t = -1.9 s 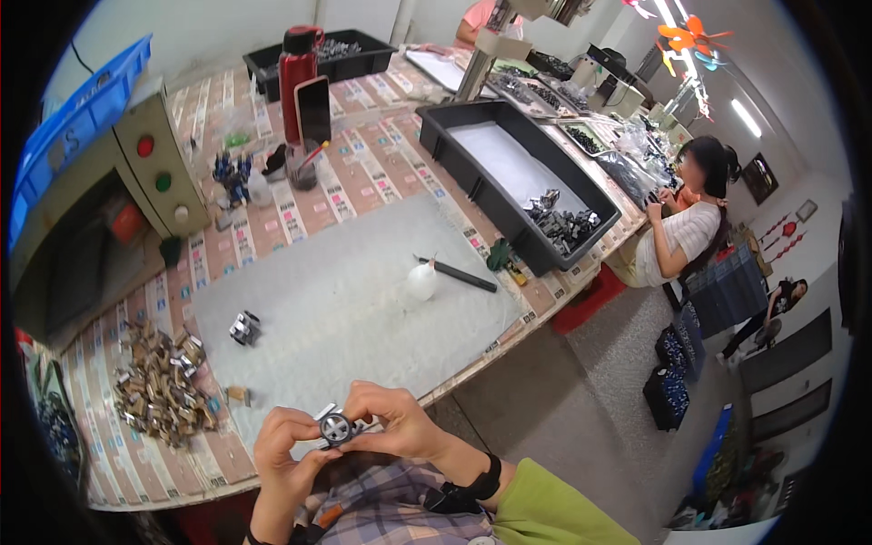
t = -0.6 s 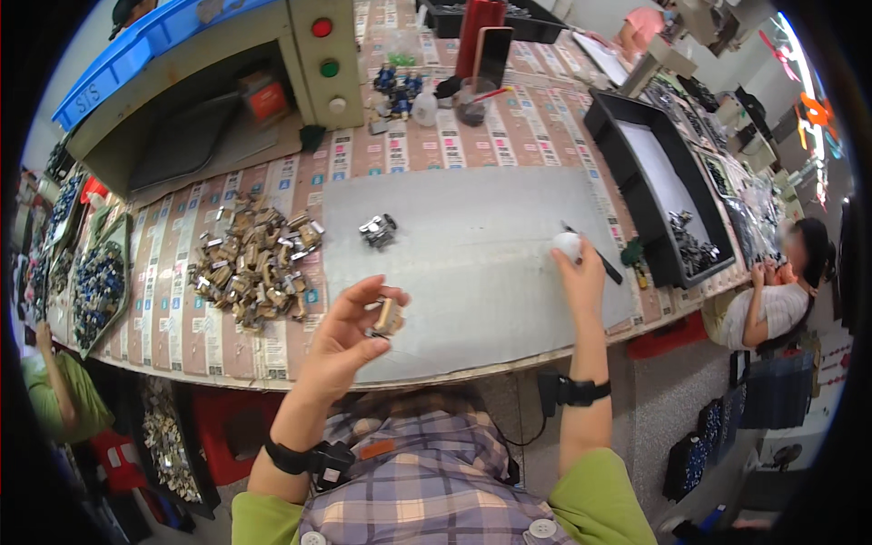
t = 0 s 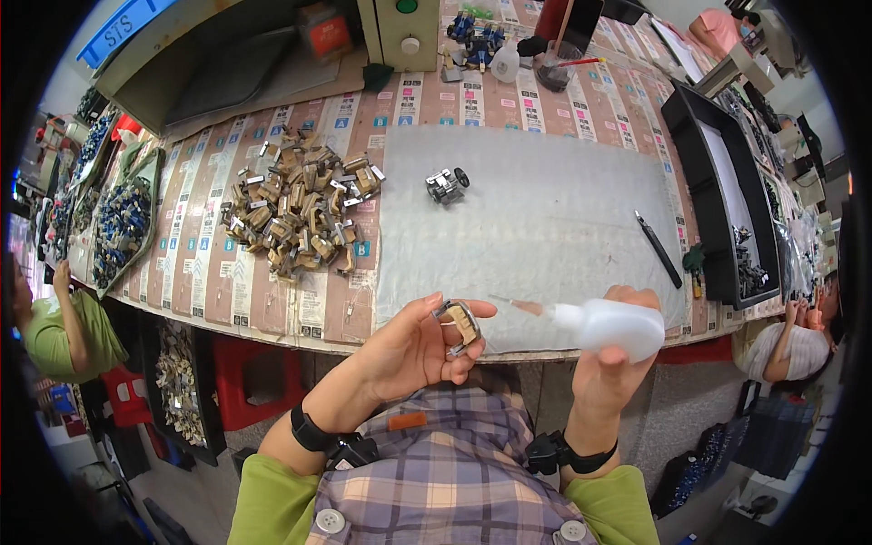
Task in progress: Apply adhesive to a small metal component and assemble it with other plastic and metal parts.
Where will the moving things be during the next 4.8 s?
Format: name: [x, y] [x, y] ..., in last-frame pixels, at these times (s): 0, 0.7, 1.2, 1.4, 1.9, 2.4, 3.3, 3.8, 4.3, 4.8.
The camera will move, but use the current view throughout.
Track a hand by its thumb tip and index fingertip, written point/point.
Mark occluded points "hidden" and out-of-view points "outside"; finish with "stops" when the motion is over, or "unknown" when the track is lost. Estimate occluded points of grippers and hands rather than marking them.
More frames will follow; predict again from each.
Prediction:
white plastic glue bottle: [613, 328] [562, 356] [580, 353] [655, 267] [634, 233] stops
small gold and grey component: [459, 326] [456, 331] [451, 323] [435, 317] [379, 305] [368, 294] [349, 273] [437, 308] [452, 319] [459, 328]
black and silver wheeled toy part: [447, 184] [447, 184] [447, 184] [447, 184] [447, 184] [438, 193] [454, 262] [477, 318] [487, 317] [483, 332]
left hand: [435, 289]/[492, 312] [438, 293]/[496, 322] [431, 283]/[490, 313] [415, 275]/[467, 303] [365, 265]/[417, 292] [349, 255]/[400, 282] [326, 241]/[380, 264] [407, 261]/[462, 297] [417, 271]/[474, 308] [436, 278]/[472, 312]
right hand: [618, 365]/[619, 312] [543, 369]/[575, 338] [573, 356]/[599, 333] [660, 277]/[661, 270] [638, 215]/[663, 194] [435, 192]/[455, 177] [463, 283]/[451, 257] [481, 340]/[490, 296] [494, 335]/[501, 288] [498, 350]/[506, 320]

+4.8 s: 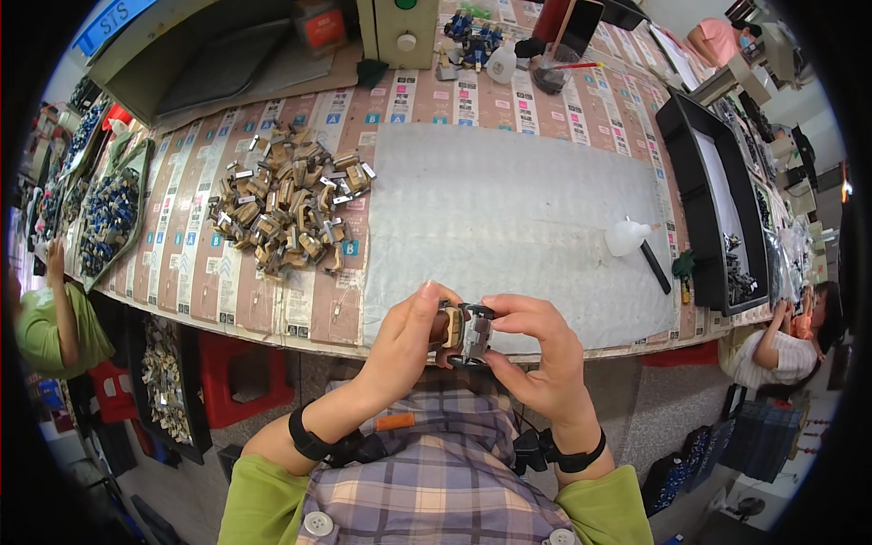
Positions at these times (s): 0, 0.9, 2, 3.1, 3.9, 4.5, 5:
small gold and grey component: [448, 331] [467, 337] hidden [509, 323] [525, 322] [572, 381] [684, 312]
black and silver wheeled toy part: [473, 335] [474, 334] [486, 358] [534, 302] [556, 313] [609, 385] [732, 309]
left hand: [426, 280]/[461, 314] [461, 286]/[495, 299] [511, 303]/[499, 342] [513, 347]/[509, 303] [518, 344]/[514, 320] [560, 395]/[562, 374] [640, 339]/[653, 278]
right hand: [487, 353]/[496, 324] [494, 346]/[489, 328] [511, 360]/[505, 349] [520, 335]/[538, 313] [537, 337]/[548, 323] [580, 399]/[593, 381] [694, 316]/[701, 298]

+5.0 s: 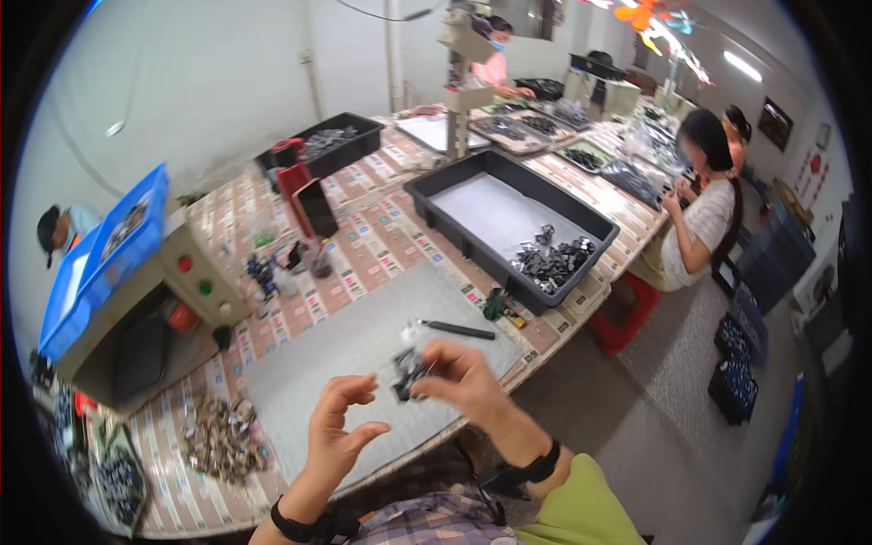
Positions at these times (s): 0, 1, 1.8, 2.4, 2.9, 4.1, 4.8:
black and silver wheeled toy part: [410, 368] [544, 239] stops
paper-lined black tray of grey parts: [324, 144] [324, 144] [324, 144] [307, 141] [308, 80] [235, 120] [262, 124]
left hand: [387, 423]/[368, 385] [260, 237]/[269, 233] [324, 389]/[350, 392] [317, 378]/[349, 385] [321, 386]/[351, 390] [283, 418]/[304, 415] [299, 411]/[315, 409]
right hand: [417, 383]/[421, 364] [406, 79]/[399, 87] [338, 152]/[350, 169] [340, 159]/[343, 167] [348, 102]/[348, 109] [368, 131]/[372, 136] [393, 139]/[396, 140]

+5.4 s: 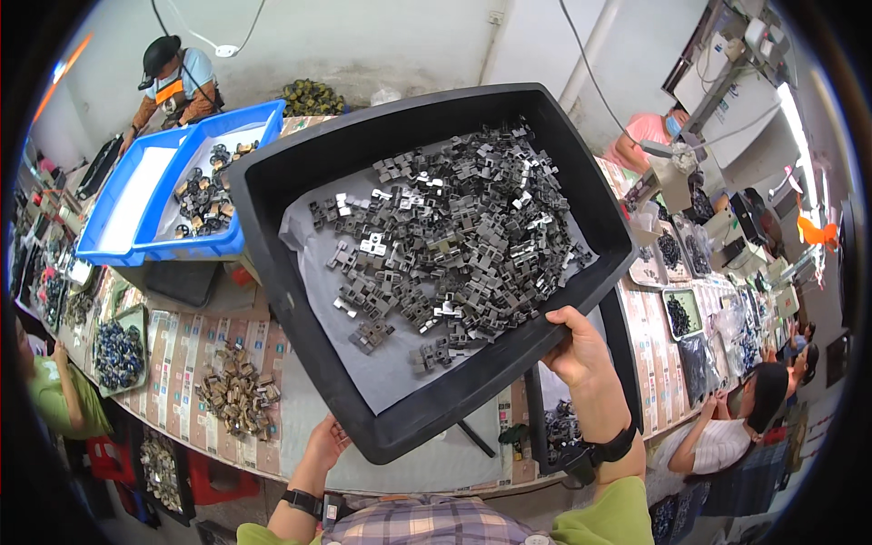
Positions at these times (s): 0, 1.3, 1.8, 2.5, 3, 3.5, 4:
paper-lined black tray of grey parts: [433, 259] [492, 142] [477, 176] stops
left hand: [332, 411]/[345, 414] [283, 430]/[292, 430] [169, 276]/[175, 273] [184, 188]/[196, 181] [112, 263]/[125, 244] [638, 401]/[650, 362] [714, 321]/[708, 317]
right hand: [551, 313]/[552, 311] [512, 177]/[519, 168] [485, 198]/[484, 204] [543, 216]/[534, 213] [721, 375]/[720, 361] [757, 373]/[754, 362] [754, 340]/[751, 332]

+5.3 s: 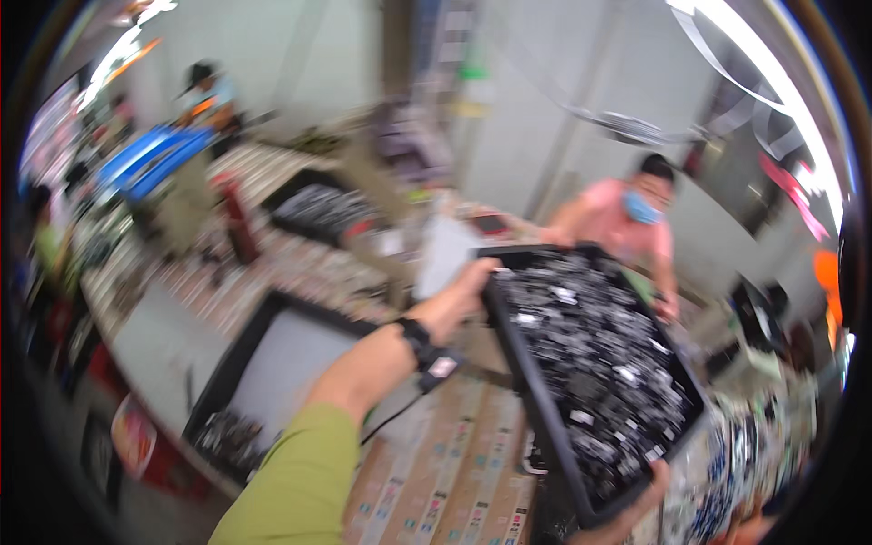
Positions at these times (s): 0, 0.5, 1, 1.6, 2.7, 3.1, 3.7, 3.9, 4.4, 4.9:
white plastic glue bottle: [166, 369] [166, 369] hidden hidden hidden hidden hidden hidden hidden [187, 421]
black tray full of wheeled parts: [593, 368] [418, 443] [104, 355] [125, 327] [144, 311] [150, 309] [149, 304] [144, 298] [155, 312] [137, 301]
left hand: [504, 267]/[512, 274] [268, 371]/[290, 354] [43, 329]/[50, 323] [91, 328]/[95, 326] [108, 312]/[114, 310] [104, 304]/[113, 305] [106, 302]/[115, 306] [105, 301]/[114, 305] [105, 300]/[112, 304] [92, 308]/[100, 305]
right hand: [648, 467]/[655, 457] [298, 489]/[359, 460] [145, 422]/[165, 410] [123, 335]/[133, 326] [152, 326]/[159, 322] [179, 347]/[189, 356] [163, 336]/[179, 331] [155, 334]/[166, 327] [168, 387]/[177, 376] [200, 423]/[213, 429]

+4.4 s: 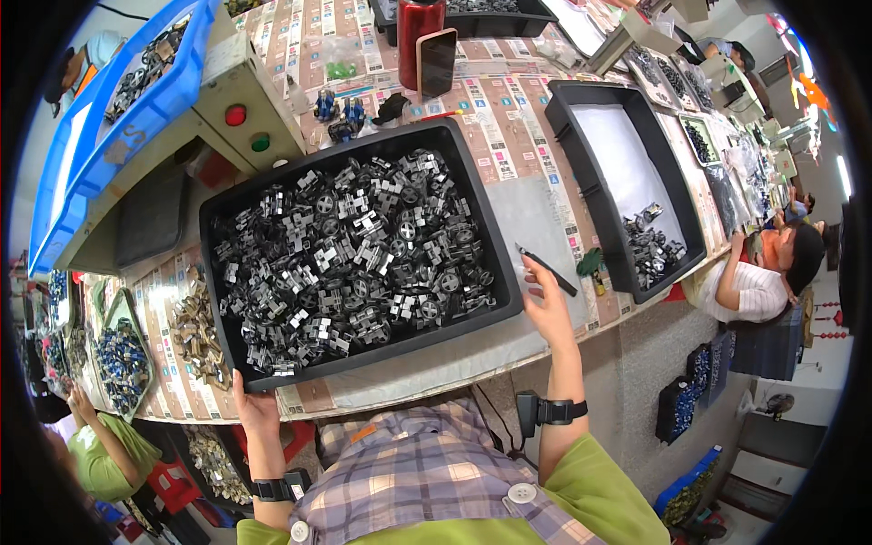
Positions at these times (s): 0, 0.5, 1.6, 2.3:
white plastic glue bottle: hidden [574, 287] [422, 412] [452, 379]
black tray full of wheeled parts: [358, 255] [323, 277] stops
small gold and grey component: hidden hidden [306, 414] [357, 388]
left hand: [233, 374]/[242, 362] [241, 414]/[238, 392] [281, 421]/[311, 391] [339, 400]/[357, 361]
right hand: [523, 290]/[526, 261] [567, 280]/[577, 270] [426, 409]/[423, 369] [470, 365]/[475, 326]

